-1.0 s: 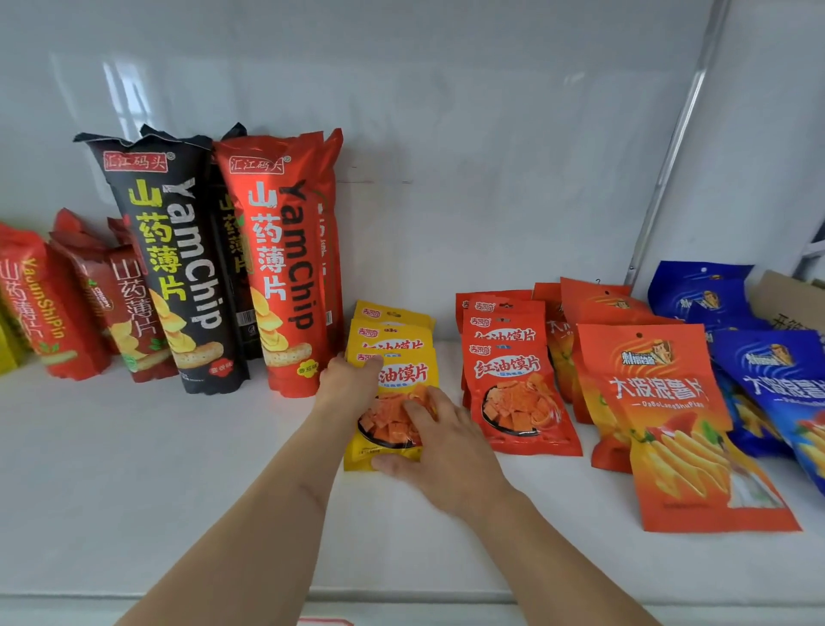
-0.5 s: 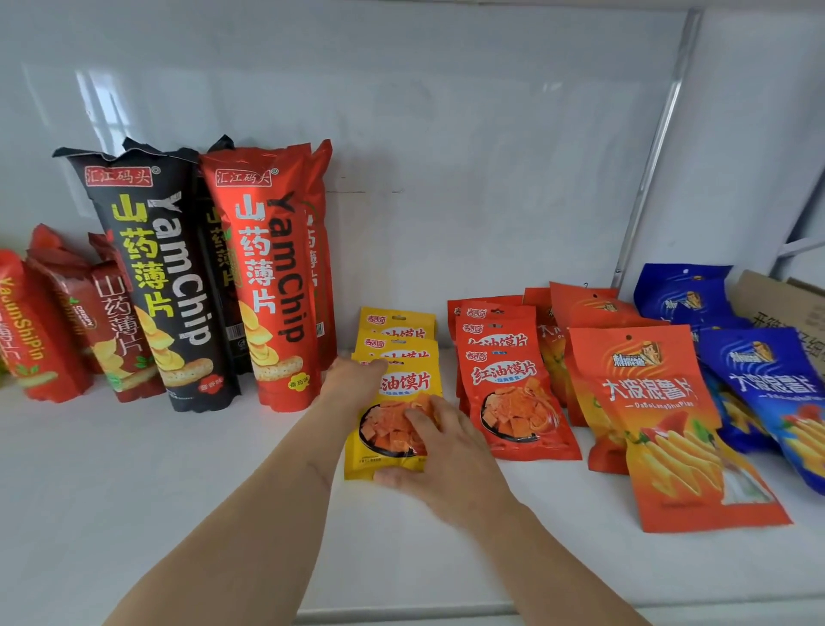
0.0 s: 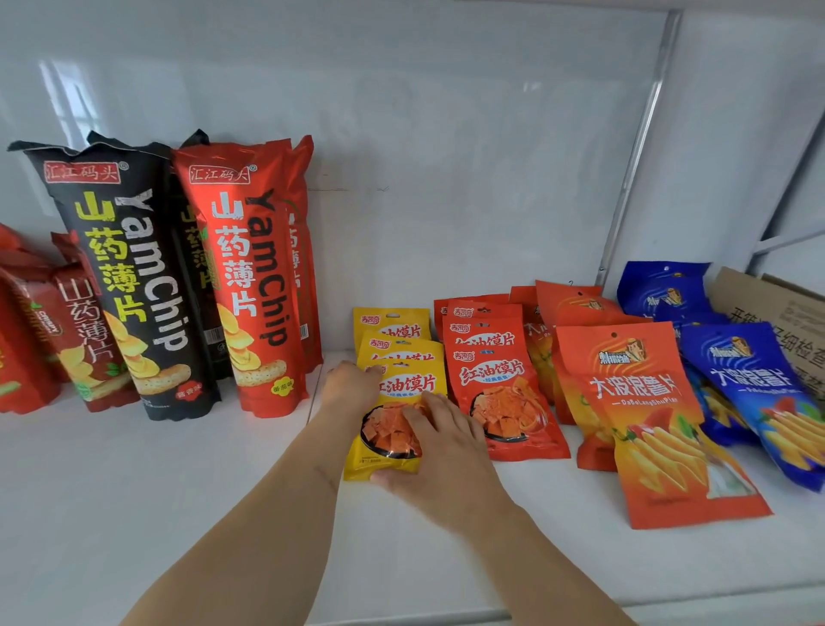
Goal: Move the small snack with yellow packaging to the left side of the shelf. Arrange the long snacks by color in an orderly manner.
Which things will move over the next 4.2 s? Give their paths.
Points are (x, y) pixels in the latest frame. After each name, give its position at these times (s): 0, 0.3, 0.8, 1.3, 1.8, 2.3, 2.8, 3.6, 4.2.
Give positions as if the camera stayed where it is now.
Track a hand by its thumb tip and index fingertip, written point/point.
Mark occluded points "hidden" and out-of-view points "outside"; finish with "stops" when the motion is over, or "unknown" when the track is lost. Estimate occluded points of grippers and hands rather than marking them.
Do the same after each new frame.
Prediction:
tall red YamChip bag: (250, 278) (250, 278) (250, 278) (250, 278) (257, 268) (264, 266) (264, 259) stops
tall black YamChip bag: (133, 281) (133, 281) (133, 281) (133, 281) (133, 281) (133, 281) (134, 276) (169, 269) (184, 266)
dark red yam chip bag: (75, 333) (75, 333) (75, 333) (75, 333) (75, 333) (75, 333) (75, 333) (75, 333) (22, 325)
left hand: (378, 363)/(361, 376) (372, 370)/(357, 381) (358, 380)/(343, 381) (274, 372)/(273, 364) (294, 376)/(238, 352) (285, 384)/(244, 360) (186, 389)/(109, 380) (191, 386)/(144, 365) (103, 375)/(56, 360)
right hand: (373, 466)/(402, 400) (371, 462)/(400, 406) (390, 434)/(401, 408) (330, 366)/(340, 352) (231, 320)/(280, 291) (240, 321)/(288, 297) (112, 333)/(180, 280) (101, 295)/(169, 257) outside/(18, 248)

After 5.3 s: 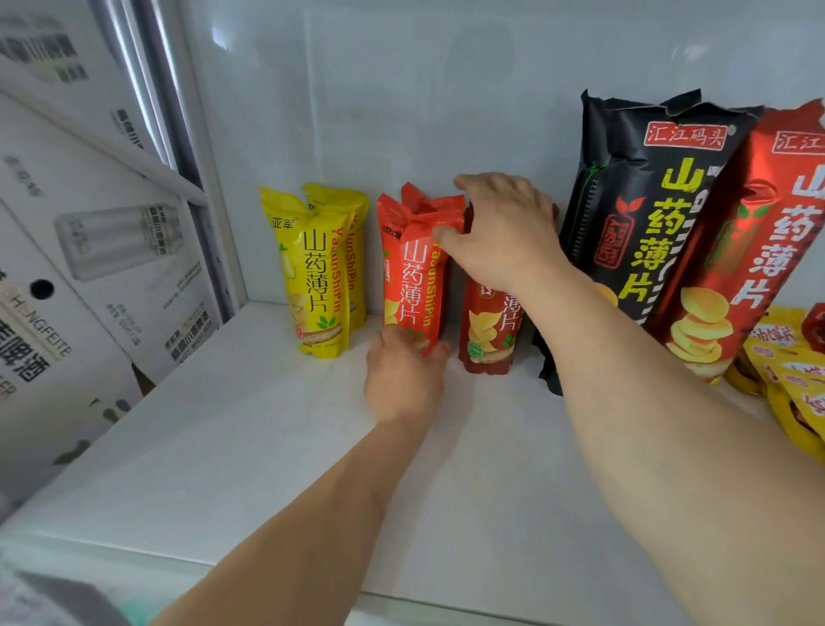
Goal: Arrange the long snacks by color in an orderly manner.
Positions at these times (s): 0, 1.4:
slim red yam chip bag: (414, 278) (421, 299)
left hand: (440, 339)/(402, 335) (348, 325)/(313, 314)
right hand: (436, 222)/(457, 172) (317, 236)/(330, 203)

